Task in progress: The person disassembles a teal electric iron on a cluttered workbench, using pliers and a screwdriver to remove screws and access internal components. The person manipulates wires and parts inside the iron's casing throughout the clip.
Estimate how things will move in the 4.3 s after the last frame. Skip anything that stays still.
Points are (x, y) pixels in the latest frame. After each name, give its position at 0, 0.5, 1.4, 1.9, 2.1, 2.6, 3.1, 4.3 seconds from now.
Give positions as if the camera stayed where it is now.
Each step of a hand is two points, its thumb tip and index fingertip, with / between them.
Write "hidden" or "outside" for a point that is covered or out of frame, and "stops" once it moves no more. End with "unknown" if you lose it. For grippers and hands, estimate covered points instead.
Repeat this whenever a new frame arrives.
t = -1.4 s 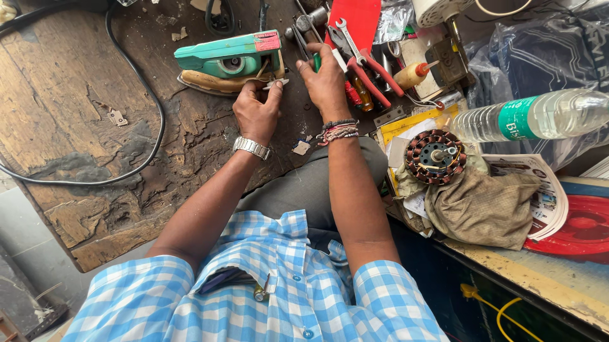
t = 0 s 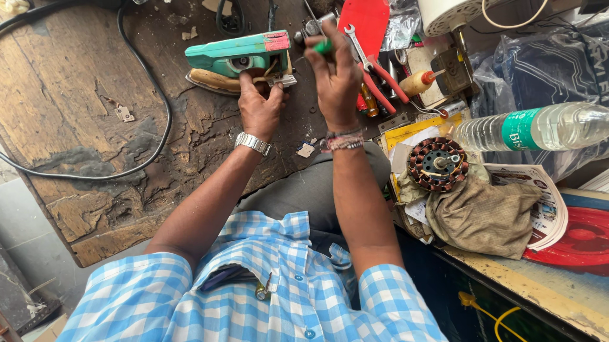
green-handled screwdriver: (322, 46) (292, 32) (286, 31) (278, 37) (276, 26) (277, 23) (311, 103) (293, 93)
left hand: (277, 82)/(261, 74) (276, 81)/(260, 74) (277, 82)/(261, 73) (277, 82)/(261, 73) (277, 81)/(261, 72) (276, 81)/(261, 71) (279, 83)/(260, 78) (287, 80)/(291, 90)
right hand: (308, 49)/(323, 22) (283, 40)/(296, 14) (273, 38)/(289, 11) (276, 28)/(280, 8) (267, 26)/(274, 10) (271, 25)/(280, 13) (304, 77)/(311, 70) (367, 107)/(373, 106)

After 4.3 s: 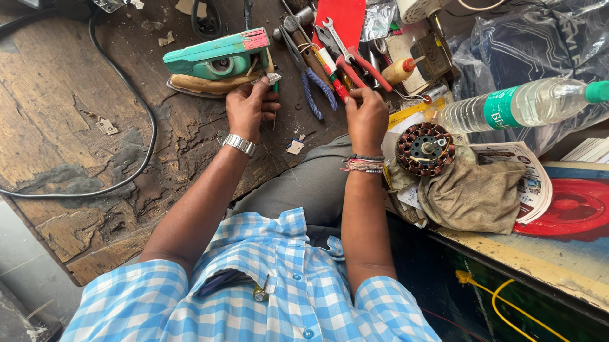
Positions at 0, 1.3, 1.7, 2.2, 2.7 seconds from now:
large black-handled screwdriver: hidden (397, 95) (368, 67) (319, 20) hidden
right hand: (349, 98)/(354, 96) (394, 109)/(411, 92) (363, 68)/(384, 38) (298, 27)/outside unknown

